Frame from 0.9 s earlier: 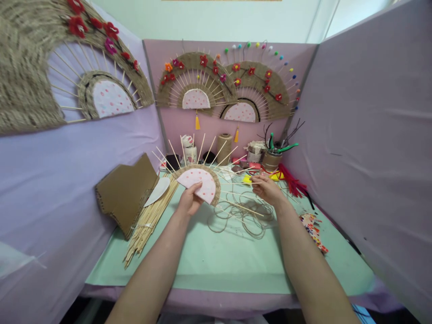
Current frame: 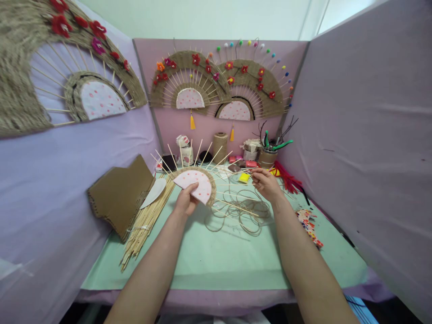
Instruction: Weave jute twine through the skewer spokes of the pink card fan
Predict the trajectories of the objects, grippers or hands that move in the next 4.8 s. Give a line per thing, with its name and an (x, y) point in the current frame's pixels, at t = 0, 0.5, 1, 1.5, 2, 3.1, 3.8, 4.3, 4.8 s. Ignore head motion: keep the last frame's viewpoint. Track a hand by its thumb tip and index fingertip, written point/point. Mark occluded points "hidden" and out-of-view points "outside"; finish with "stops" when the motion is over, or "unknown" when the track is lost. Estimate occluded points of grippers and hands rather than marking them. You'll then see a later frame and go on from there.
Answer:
pink card fan with skewer spokes: (195, 184) (190, 181) (192, 180) (188, 180) (185, 180) (191, 181) (205, 169) (201, 175) (196, 173)
left hand: (199, 184)/(198, 178) (193, 181)/(191, 174) (193, 181)/(192, 174) (190, 180)/(188, 173) (190, 180)/(187, 174) (193, 180)/(191, 173) (216, 176)/(219, 166) (214, 183)/(220, 175) (209, 181)/(214, 172)
right hand: (253, 174)/(253, 171) (242, 183)/(240, 182) (226, 206)/(223, 207) (238, 194)/(235, 194) (247, 183)/(244, 181) (212, 225)/(213, 226) (229, 206)/(229, 207) (239, 215)/(240, 215) (260, 198)/(260, 195)

